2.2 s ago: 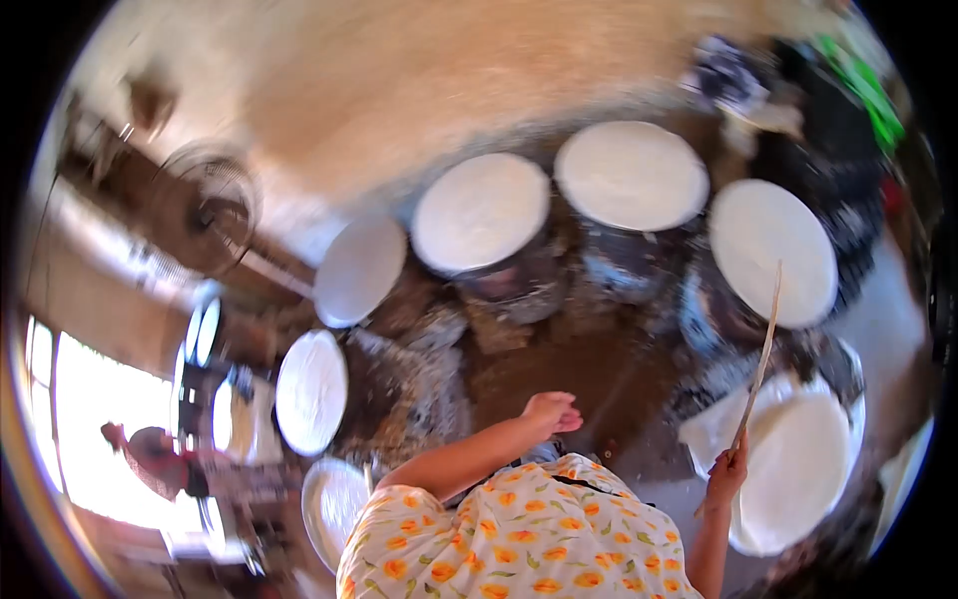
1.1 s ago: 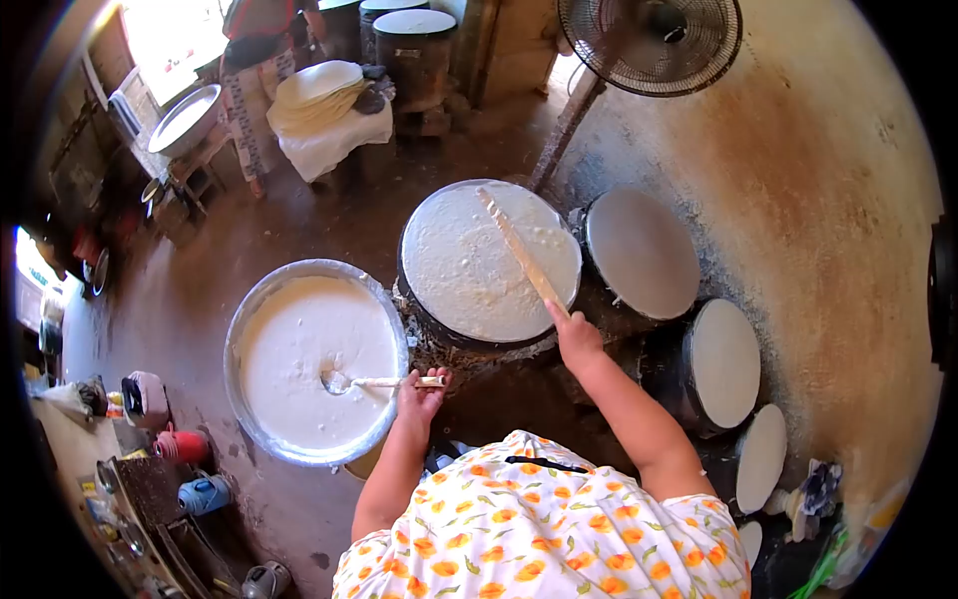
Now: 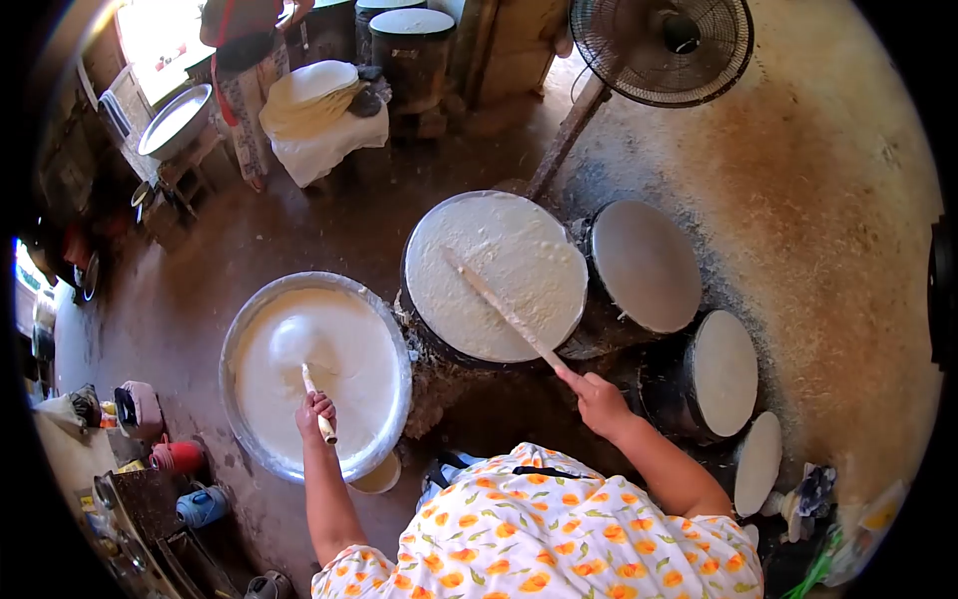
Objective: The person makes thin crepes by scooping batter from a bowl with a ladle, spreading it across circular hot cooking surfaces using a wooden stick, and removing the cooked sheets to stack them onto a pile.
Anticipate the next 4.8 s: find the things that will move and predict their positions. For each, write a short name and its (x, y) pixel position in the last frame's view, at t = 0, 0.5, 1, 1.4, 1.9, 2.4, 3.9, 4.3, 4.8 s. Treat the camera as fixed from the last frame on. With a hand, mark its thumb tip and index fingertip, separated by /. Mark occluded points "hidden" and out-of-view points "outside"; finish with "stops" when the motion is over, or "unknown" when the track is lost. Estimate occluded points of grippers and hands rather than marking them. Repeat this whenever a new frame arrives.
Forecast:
flat wooden spreading stick: (512, 320) (532, 292) (518, 265) (560, 290) (521, 267) (594, 296) (700, 315) (691, 290) (691, 309)
metal ladle with wooden handle: (311, 388) (316, 441) (200, 500) (314, 493) (314, 460) (493, 309) (724, 195) (686, 220) (661, 226)
left hand: (310, 390)/(313, 393) (317, 472)/(331, 454) (258, 572)/(246, 533) (319, 522)/(334, 509) (314, 482)/(328, 475) (501, 352)/(500, 369) (704, 215)/(716, 193) (676, 237)/(678, 235) (649, 247)/(653, 254)
right hand: (583, 395)/(557, 370) (589, 362)/(574, 335) (555, 318)/(548, 298) (603, 352)/(586, 330) (559, 324)/(550, 301) (635, 387)/(633, 363) (683, 403)/(699, 377) (682, 347)/(688, 325) (679, 360)/(689, 337)

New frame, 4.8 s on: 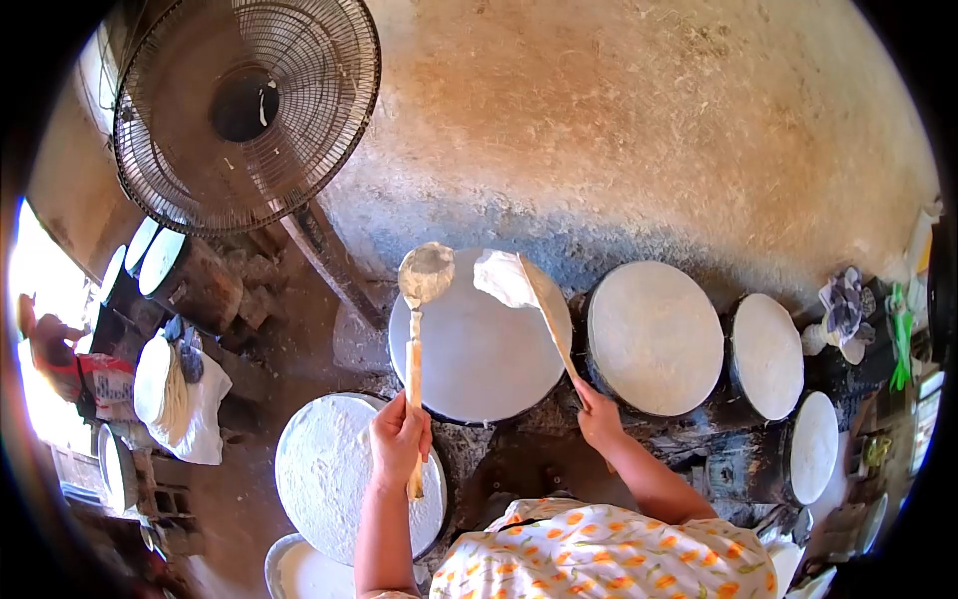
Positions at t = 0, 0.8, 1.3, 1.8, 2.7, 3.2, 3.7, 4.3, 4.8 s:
flat wooden spreading stick: (557, 341) (520, 329) (506, 343) (502, 329) (489, 310) (489, 346) (525, 374) (527, 406) (523, 426)
metal ladle with wooden handle: (413, 364) (405, 380) (373, 396) (383, 408) (384, 435) (396, 460) (414, 499) (402, 496) (360, 538)
left hand: (418, 408)/(427, 411) (412, 427)/(420, 422) (387, 438)/(391, 431) (401, 449)/(407, 443) (412, 479)/(409, 457) (428, 501)/(425, 482) (443, 529)/(440, 510) (424, 535)/(425, 517) (380, 571)/(383, 559)
right hand: (585, 406)/(577, 375) (558, 381)/(545, 351) (558, 393)/(538, 370) (565, 370)/(544, 351) (559, 338)/(533, 322) (563, 344)/(532, 336) (606, 353)/(576, 358) (606, 440)/(586, 426) (568, 477)/(550, 462)

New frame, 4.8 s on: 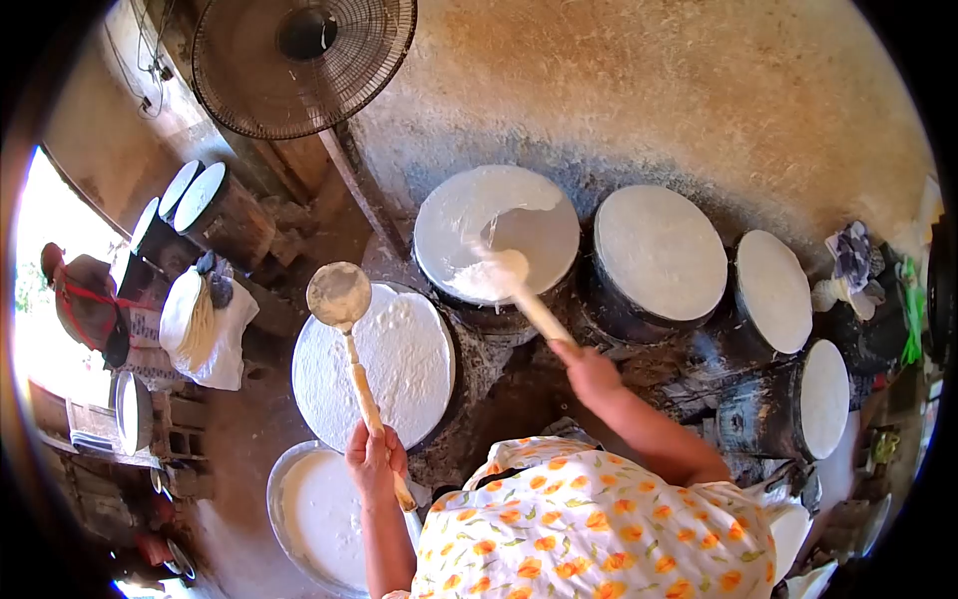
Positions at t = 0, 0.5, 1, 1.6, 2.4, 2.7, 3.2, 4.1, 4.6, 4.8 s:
flat wooden spreading stick: (530, 304) (563, 303) (571, 315) (573, 242) (570, 246) (566, 250) (565, 222) (507, 260) (520, 315) (563, 267)
metal ladle with wooden handle: (362, 386) (377, 374) (418, 335) (426, 329) (413, 330) (434, 320) (458, 302) (457, 305) (374, 336) (274, 403)
left hand: (375, 427)/(381, 415) (385, 418)/(395, 411) (417, 385)/(426, 386) (426, 386)/(431, 370) (409, 389)/(417, 370) (427, 375)/(434, 361) (450, 348)/(460, 359) (441, 347)/(460, 340) (364, 407)/(387, 375) (289, 468)/(298, 430)
right hand: (572, 362)/(555, 343) (607, 376)/(590, 351) (620, 378)/(600, 361) (598, 301)/(588, 280) (591, 306)/(586, 273) (592, 304)/(582, 272) (589, 274)/(581, 245) (579, 330)/(558, 296) (597, 353)/(570, 335) (598, 329)/(585, 296)

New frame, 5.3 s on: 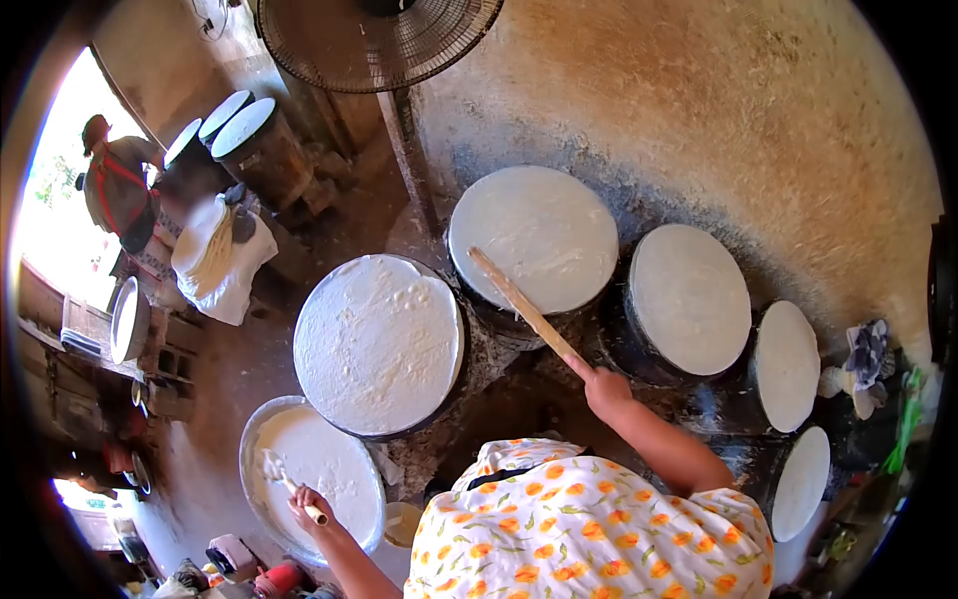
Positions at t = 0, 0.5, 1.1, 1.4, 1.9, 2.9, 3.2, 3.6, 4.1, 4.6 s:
flat wooden spreading stick: (536, 319) (556, 349) (559, 396) (537, 438) (541, 423) (701, 542) outside outside outside (786, 518)
metal ladle with wooden handle: (292, 487) (339, 487) (356, 490) stops
thin round crepe: (377, 344) (377, 344) (377, 344) (380, 346) (364, 310) (699, 559) outside outside stops
left hand: (287, 494)/(291, 495) (338, 482)/(347, 480) (420, 501)/(425, 499) (418, 464)/(403, 453) (354, 387)/(355, 396) outside outside outside (680, 576)/(677, 573) (468, 523)/(473, 526)
right hand: (592, 383)/(571, 358) (600, 425)/(585, 395) (608, 442)/(591, 410) (603, 467)/(577, 443) (600, 484)/(588, 452) (649, 596)/(673, 583) outside outside outside (762, 553)/(770, 537)

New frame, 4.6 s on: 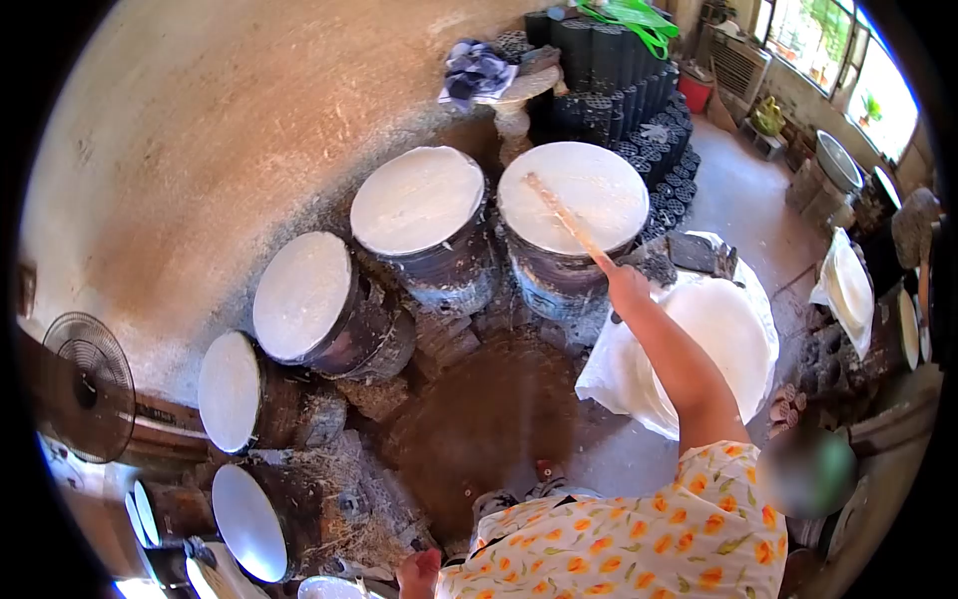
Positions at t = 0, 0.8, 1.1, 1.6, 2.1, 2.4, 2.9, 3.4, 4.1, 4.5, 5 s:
flat wooden spreading stick: (578, 234) (477, 291) (310, 376) (274, 456) (253, 477) (235, 502) (239, 541) (224, 555) (241, 474) (245, 480) (252, 487)
metal ladle with wooden handle: outside outside outside outside outside outside outside outside (228, 519) (221, 524) (172, 547)
left hand: (415, 553)/(421, 552) outside/(411, 584) (352, 594)/(361, 576) outside outside outside outside outside (233, 525)/(231, 520) (236, 535)/(220, 530) (180, 555)/(173, 549)
right hand: (617, 276)/(601, 258) (522, 340)/(499, 314) (369, 400)/(336, 387) (330, 474)/(305, 465) (299, 480)/(278, 476) (277, 491)/(259, 494) (273, 514)/(255, 523) (257, 515)/(235, 529) (286, 462)/(264, 467) (289, 474)/(270, 478) (301, 488)/(274, 488)

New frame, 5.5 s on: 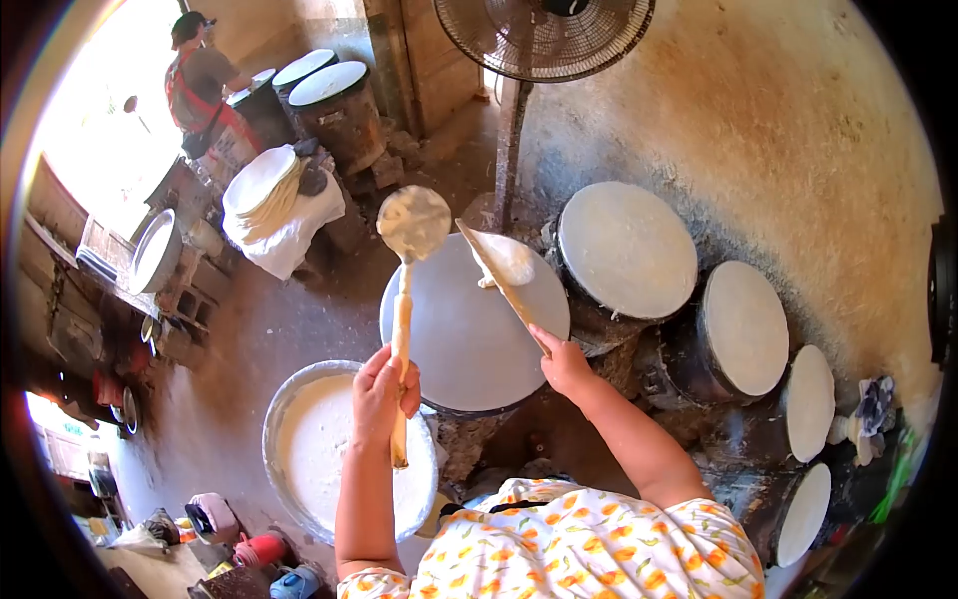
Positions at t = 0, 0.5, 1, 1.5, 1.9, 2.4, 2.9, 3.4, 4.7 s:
flat wooden spreading stick: (509, 297) (494, 309) (511, 314) (504, 313) (468, 362) (477, 364) (496, 354) (495, 313) (552, 415)
metal ladle with wooden handle: (401, 320) (380, 358) (369, 371) (366, 383) (357, 400) (353, 422) (369, 442) (387, 456) (368, 487)
left hand: (397, 358)/(411, 344) (382, 389)/(396, 389) (371, 403)/(384, 398) (370, 413)/(383, 409) (365, 430)/(375, 427) (363, 451)/(373, 446) (382, 471)/(388, 462) (401, 486)/(406, 474) (375, 517)/(384, 511)
right hand: (549, 357)/(535, 328) (526, 363)/(514, 332) (549, 361)/(535, 330) (551, 365)/(532, 338) (551, 393)/(522, 376) (573, 381)/(537, 372) (593, 360)/(559, 350) (574, 338)/(546, 325) (600, 483)/(581, 468)

